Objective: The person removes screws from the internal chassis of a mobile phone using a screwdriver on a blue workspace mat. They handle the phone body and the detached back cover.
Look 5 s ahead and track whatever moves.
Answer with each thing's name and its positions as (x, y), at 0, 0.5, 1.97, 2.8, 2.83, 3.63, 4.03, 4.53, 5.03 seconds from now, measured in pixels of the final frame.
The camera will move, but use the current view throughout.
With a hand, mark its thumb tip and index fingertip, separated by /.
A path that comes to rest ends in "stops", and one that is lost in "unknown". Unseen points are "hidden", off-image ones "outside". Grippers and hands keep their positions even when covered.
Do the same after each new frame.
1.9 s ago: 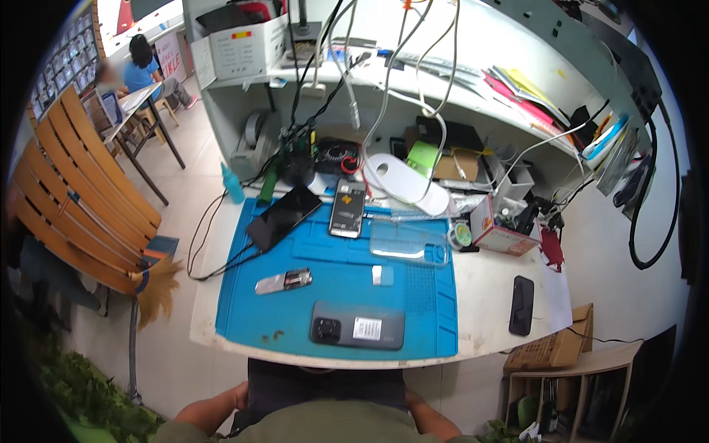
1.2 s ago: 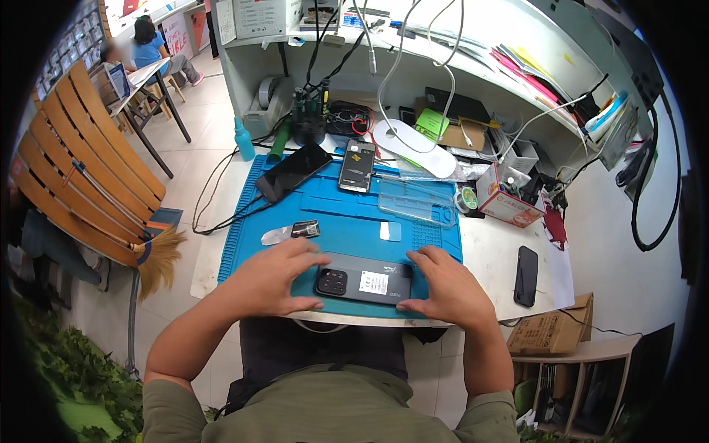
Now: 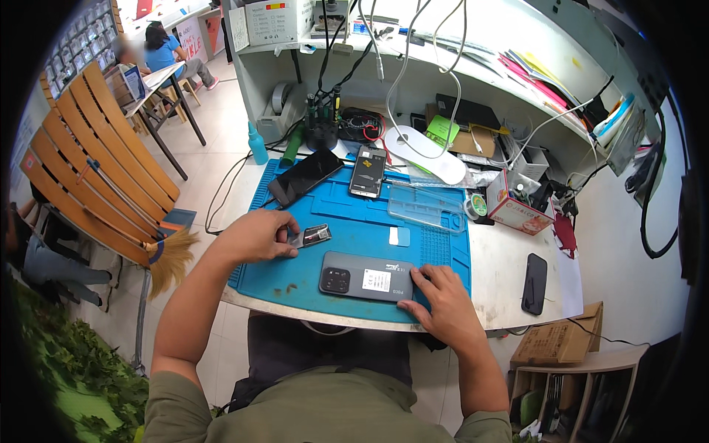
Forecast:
dark phone body: (367, 278) (367, 278) (366, 280) (379, 271) (389, 265) (366, 272) stops
gray phone back cover with white label: (367, 277) (367, 277) (366, 279) (379, 273) (389, 266) (366, 271) stops
flat metal pry tool with dark handle: (305, 237) (299, 229) (297, 242) (280, 226) (282, 224) (267, 240) (301, 244) (307, 244) (307, 244)
left hand: (292, 257)/(291, 235) (284, 250)/(282, 232) (293, 256)/(287, 240) (281, 241)/(278, 237) (281, 240)/(279, 236) (278, 266)/(270, 262) (318, 272)/(305, 280) stops
right hand: (402, 306)/(415, 272) (420, 311)/(431, 279) (394, 308)/(401, 261) (416, 252)/(417, 245) (423, 243)/(423, 237) (345, 290)/(350, 246) (351, 297)/(355, 249) stops

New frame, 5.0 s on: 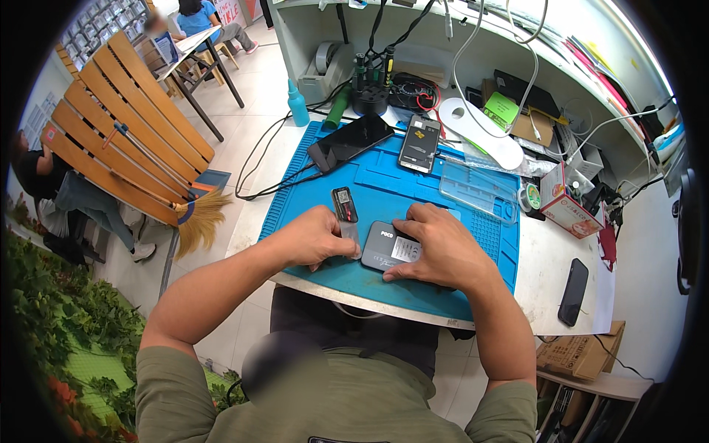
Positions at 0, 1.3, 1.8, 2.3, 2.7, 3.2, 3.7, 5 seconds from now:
left hand: (362, 251)/(340, 260) (359, 246)/(344, 252) (359, 240)/(343, 249) (363, 240)/(345, 249) (364, 236)/(343, 246) (350, 211)/(319, 222) (293, 177)/(279, 189) (301, 224)/(285, 230)
right hand: (390, 281)/(398, 228) (388, 279)/(397, 225) (389, 279)/(397, 226) (388, 279)/(397, 226) (388, 279)/(397, 227) (391, 278)/(401, 224) (422, 364)/(463, 348) (521, 102)/(526, 103)

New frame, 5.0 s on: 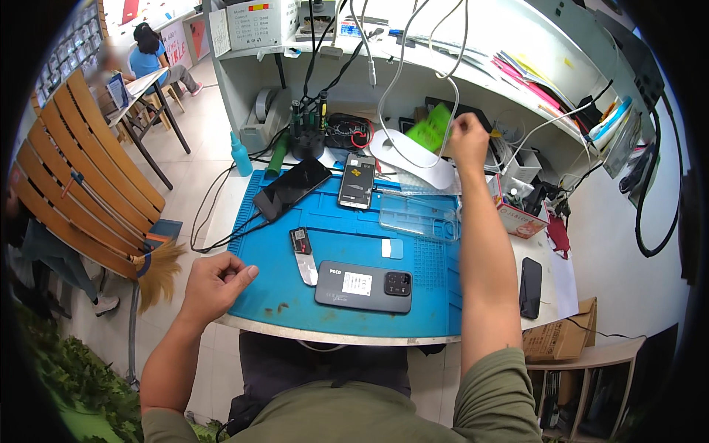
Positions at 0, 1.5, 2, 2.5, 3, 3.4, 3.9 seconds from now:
bright green plastic card: (431, 128) (254, 284) (242, 288) (243, 287) (258, 296) (277, 299) (278, 302)
silver-edged phone with yellow sticker: (357, 182) (357, 182) (351, 178) (403, 141) hidden hidden hidden
left hand: (255, 271)/(242, 278) (268, 272)/(264, 263) (257, 273)/(254, 264) (254, 273)/(254, 264) (281, 284)/(273, 274) (304, 279)/(297, 280) (308, 283)/(300, 283)
right hand: (452, 124)/(458, 124) (396, 174)/(407, 164) (343, 188)/(376, 163) (406, 131)/(403, 137) (373, 228)/(379, 212) (340, 302)/(319, 270) (341, 304)/(319, 270)

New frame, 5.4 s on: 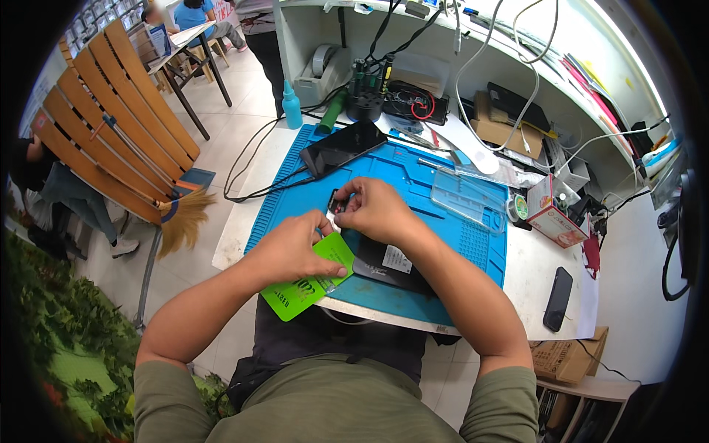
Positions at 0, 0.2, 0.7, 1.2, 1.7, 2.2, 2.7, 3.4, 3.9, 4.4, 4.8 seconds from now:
dark phone body: (397, 265) (397, 265) (400, 265) (397, 254) (393, 247) (393, 243) (397, 238) (412, 214) (429, 202) stops
gray phone back cover with white label: (397, 264) (397, 264) (400, 264) (397, 254) (393, 247) (393, 243) (397, 238) (412, 214) (429, 202) stops
bright green plastic card: (308, 277) (306, 278) (306, 280) (322, 276) (329, 280) (329, 283) (333, 284) (346, 283) (366, 275) (356, 287) (340, 275)
left hand: (341, 275)/(323, 238) (341, 276)/(325, 244) (342, 278)/(332, 258) (356, 250)/(350, 253) (370, 264)/(365, 261) (372, 265)/(365, 265) (379, 275)/(371, 272) (390, 261)/(380, 264) (387, 238)/(382, 244) (389, 256)/(386, 257) (369, 239)/(370, 240)
right hand: (334, 222)/(342, 195) (339, 223)/(350, 195) (383, 283)/(386, 232) (375, 222)/(378, 218) (378, 205)/(380, 206) (370, 237)/(379, 193) (372, 226)/(382, 186) (394, 189)/(415, 163) (448, 169)/(417, 163) (461, 173)/(431, 163) (467, 171)/(431, 164)

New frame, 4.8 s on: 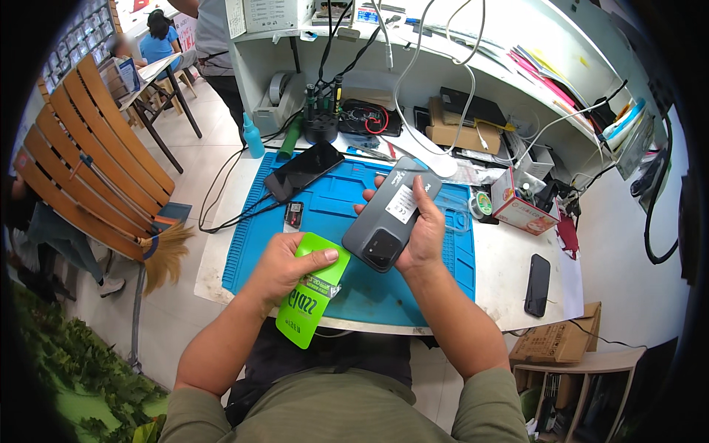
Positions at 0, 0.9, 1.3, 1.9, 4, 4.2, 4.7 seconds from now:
dark phone body: (392, 214) (389, 215) (400, 214) (392, 230) (379, 237) (357, 227) (372, 264)
gray phone back cover with white label: (392, 214) (389, 215) (400, 214) (391, 228) (379, 237) (385, 233) (285, 171)
bright green plastic card: (312, 290) (327, 298) (340, 298) (317, 283) (335, 303) (344, 303) (264, 254)
left hand: (335, 253)/(337, 255) (361, 267)/(357, 268) (368, 261)/(366, 269) (334, 241)/(327, 244) (376, 280)/(366, 278) (380, 277)/(374, 268) (287, 213)/(284, 211)
right hand: (422, 177)/(387, 175) (427, 177)/(387, 175) (444, 183)/(405, 170) (460, 213)/(423, 207) (399, 237)/(400, 218) (441, 235)/(390, 225) (395, 247)/(384, 239)

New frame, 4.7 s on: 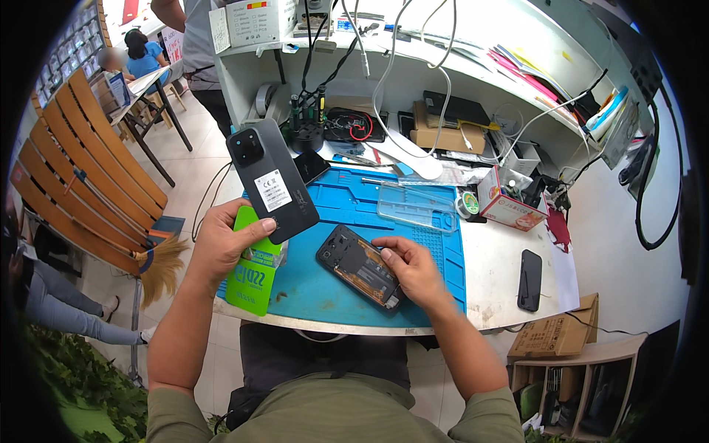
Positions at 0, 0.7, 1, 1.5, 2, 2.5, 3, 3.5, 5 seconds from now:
dark phone body: (361, 268) (368, 271) (368, 271) (368, 271) (371, 273) (363, 272) (343, 273) stops
gray phone back cover with white label: (271, 182) (395, 221) (417, 207) stops
bright green plastic card: (255, 262) (280, 309) (263, 277) (376, 145) (394, 159) stops
left hand: (274, 222)/(272, 220) (310, 287)/(308, 278) (281, 237)/(281, 234) (351, 125)/(349, 124) (331, 272)/(358, 230) (322, 276)/(352, 234) (309, 293)/(326, 249) (306, 136)/(284, 117) (310, 242)/(294, 192)
right hand: (383, 250)/(372, 243) (410, 237)/(402, 229) (428, 225)/(428, 204) (419, 236)/(427, 198) (416, 234)/(425, 192) (388, 305)/(394, 262) (376, 296)/(378, 257) (362, 291)/(377, 254) (360, 278)/(379, 255)

